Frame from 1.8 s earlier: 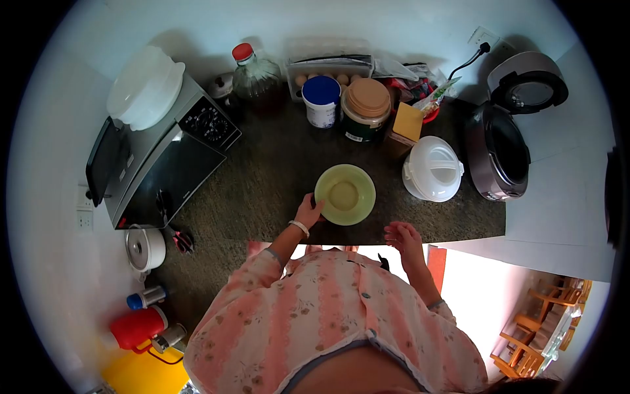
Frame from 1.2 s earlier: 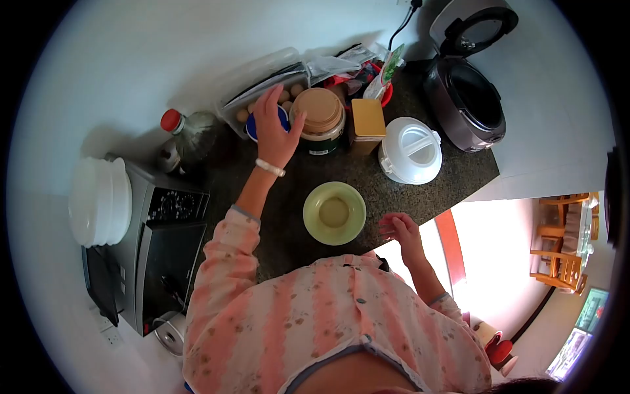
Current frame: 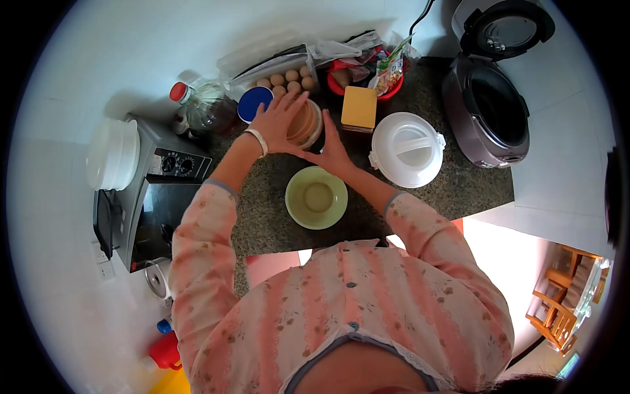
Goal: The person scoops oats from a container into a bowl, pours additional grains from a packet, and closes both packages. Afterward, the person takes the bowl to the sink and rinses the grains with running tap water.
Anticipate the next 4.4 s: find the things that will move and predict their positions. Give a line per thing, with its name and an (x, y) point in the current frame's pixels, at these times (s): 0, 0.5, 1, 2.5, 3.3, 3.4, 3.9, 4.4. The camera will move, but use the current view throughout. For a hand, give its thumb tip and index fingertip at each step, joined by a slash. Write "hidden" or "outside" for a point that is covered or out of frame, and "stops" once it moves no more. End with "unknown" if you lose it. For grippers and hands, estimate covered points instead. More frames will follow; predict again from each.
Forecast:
tan round jar lid: (299, 121) (297, 118) (290, 116) (251, 193) stops
oat jar with dark green label: (307, 134) (302, 132) hidden (277, 134) (290, 130) (293, 131) (303, 130) (301, 132)
clear plastic scoop: hidden hidden hidden (270, 124) (287, 116) (291, 116) (295, 121) (299, 127)
left hand: (301, 149)/(307, 94) (302, 136)/(306, 90) (283, 130)/(295, 81) (267, 206)/(240, 176) (278, 124)/(277, 109) (282, 129)/(280, 108) (299, 136)/(294, 113) (290, 135)/(283, 113)

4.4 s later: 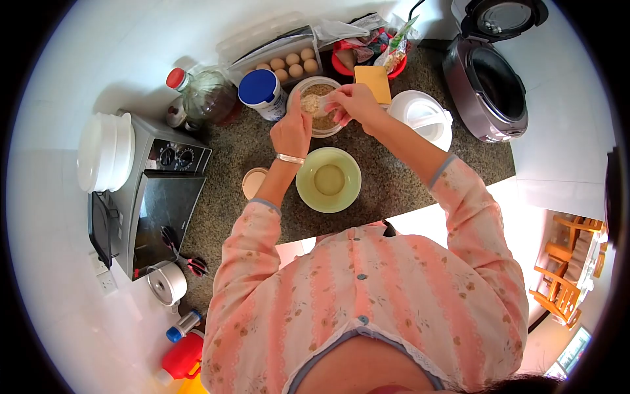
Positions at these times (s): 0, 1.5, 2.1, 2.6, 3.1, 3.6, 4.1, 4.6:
tan round jar lid: (256, 183) (256, 183) (256, 183) (256, 183) (258, 186) (258, 183) (270, 105) (310, 88)
clear plastic scoop: (314, 104) (325, 171) (329, 160) (330, 166) (310, 128) (299, 99) (306, 99) hidden
left hand: (304, 113)/(297, 91) (247, 176)/(234, 166) (235, 193)/(224, 187) (250, 192)/(233, 184) (271, 201)/(248, 173) (272, 193)/(246, 167) (283, 123)/(254, 84) (320, 106)/(305, 63)
right hand: (331, 97)/(328, 103) (347, 184)/(340, 179) (349, 175)/(344, 170) (350, 179)/(345, 174) (345, 115)/(335, 125) (303, 85)/(307, 79) (356, 139)/(351, 131) (316, 130)/(342, 89)

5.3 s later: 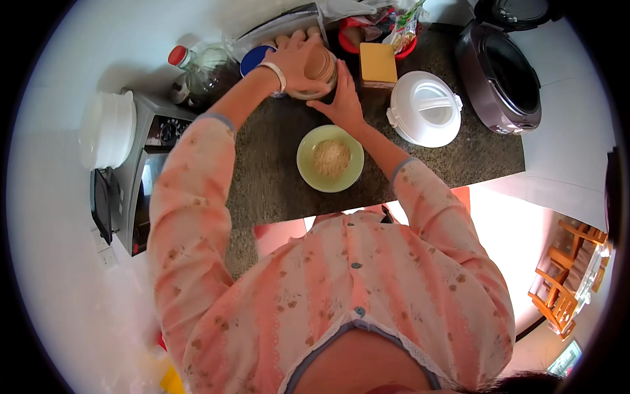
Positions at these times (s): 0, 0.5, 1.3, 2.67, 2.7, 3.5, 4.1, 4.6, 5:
red and blue cereal packet: (372, 25) (372, 25) (372, 25) (369, 24) (369, 23) (348, 18) (263, 79) (284, 145) (292, 176)
small brown clip: hidden hidden hidden hidden hidden outside (254, 57) (273, 125) (298, 162)
silver foil pouch: (346, 8) (346, 8) (346, 8) (346, 8) (346, 8) (346, 8) (372, 0) (360, 21) (360, 21)
left hand: (314, 90)/(328, 39) (315, 77)/(314, 28) (350, 42)/(335, 32) (352, 22)/(345, 19) (353, 19)/(346, 18) outside (207, 63)/(211, 52) (237, 132)/(239, 126) (250, 170)/(248, 152)
right hand: (311, 104)/(342, 60) (314, 104)/(342, 59) (372, 150)/(384, 117) (375, 139)/(382, 115) (378, 141)/(385, 118) (415, 33)/(456, 3) (382, 1)/outside (290, 114)/(279, 98) (297, 147)/(296, 152)

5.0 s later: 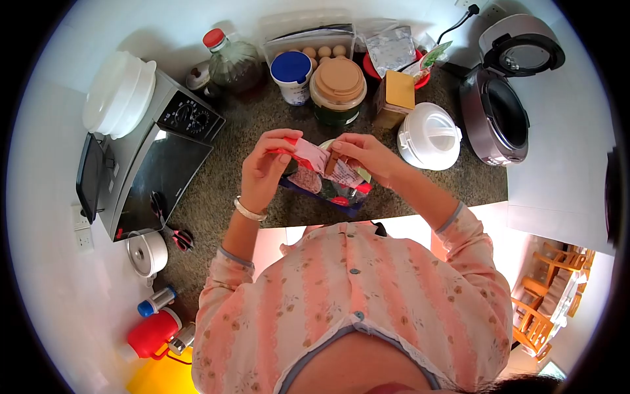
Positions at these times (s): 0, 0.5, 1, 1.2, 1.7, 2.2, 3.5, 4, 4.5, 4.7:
red and blue cereal packet: (323, 175) (346, 185) (337, 176) (335, 176) (331, 168) (330, 173) (315, 170) (312, 157) (306, 157) (304, 165)
small brown clip: (332, 163) (396, 162) (402, 171) stops
left hand: (295, 159)/(297, 141) (343, 190)/(342, 164) (333, 159)/(329, 165) (334, 158)/(327, 166) (328, 167)/(325, 160) (314, 171)/(313, 160) (304, 172)/(302, 167) (304, 167)/(292, 165) (293, 171)/(274, 162) (289, 173)/(274, 163)
right hand: (335, 148)/(329, 154) (408, 152)/(399, 154) (400, 177)/(408, 166) (378, 186)/(387, 161) (369, 163)/(368, 146) (370, 157)/(374, 143) (345, 154)/(350, 146) (348, 150)/(350, 146) (342, 161)/(341, 146) (342, 156)/(343, 129)

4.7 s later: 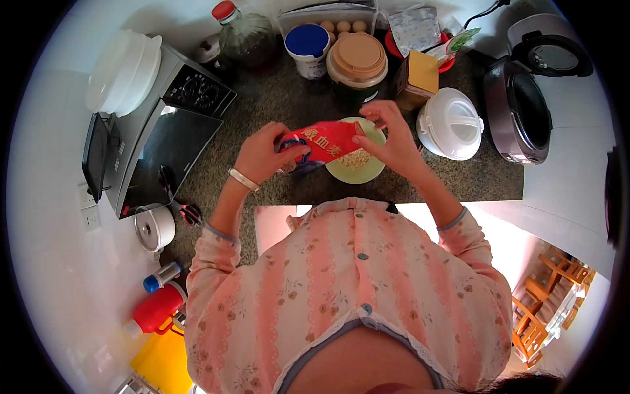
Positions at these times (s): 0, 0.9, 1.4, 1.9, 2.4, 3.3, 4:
red and blue cereal packet: (317, 145) (323, 130) (329, 130) (330, 129) (326, 127) (319, 122) (320, 124)
left hand: (301, 152)/(285, 141) (290, 141)/(287, 131) (297, 137)/(292, 128) (298, 138)/(294, 130) (295, 138)/(291, 127) (288, 134)/(284, 125) (290, 136)/(286, 128)
right hand: (359, 138)/(361, 109) (357, 124)/(352, 120) (363, 127)/(361, 121) (356, 147)/(357, 138) (353, 146)/(352, 131) stops

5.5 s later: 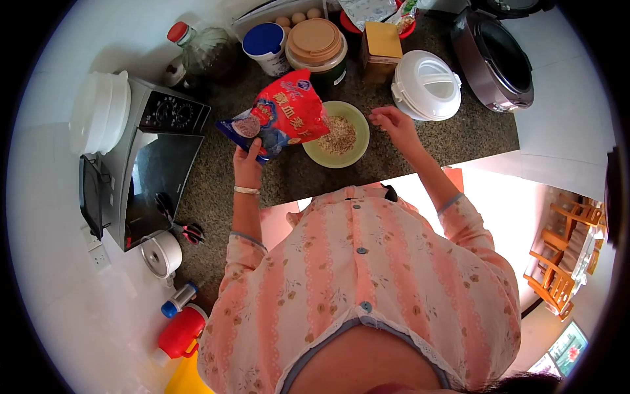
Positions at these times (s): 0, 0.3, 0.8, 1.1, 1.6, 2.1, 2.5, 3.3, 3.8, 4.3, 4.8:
red and blue cereal packet: (278, 116) (272, 117) (263, 120) (276, 116) (290, 126) (270, 121) (278, 130) (288, 125) (289, 126) (293, 147) (302, 116)
left hand: (257, 140)/(255, 135) (258, 142)/(267, 134) (266, 134)/(284, 122) (273, 134)/(291, 119) (271, 133)/(261, 112) (255, 135)/(251, 127) (253, 125)/(250, 119) (239, 125)/(252, 122) (253, 125)/(254, 107) (247, 147)/(262, 138) (198, 122)/(198, 88)
right hand: (378, 117)/(374, 112) (388, 124)/(382, 120) (332, 152)/(331, 132) (287, 142)/(284, 117) (314, 111)/(308, 111) (344, 136)/(336, 125) (314, 115)/(307, 108) (331, 96)/(321, 94) (335, 98)/(325, 92) (348, 108)/(333, 108) (347, 104)/(339, 95)

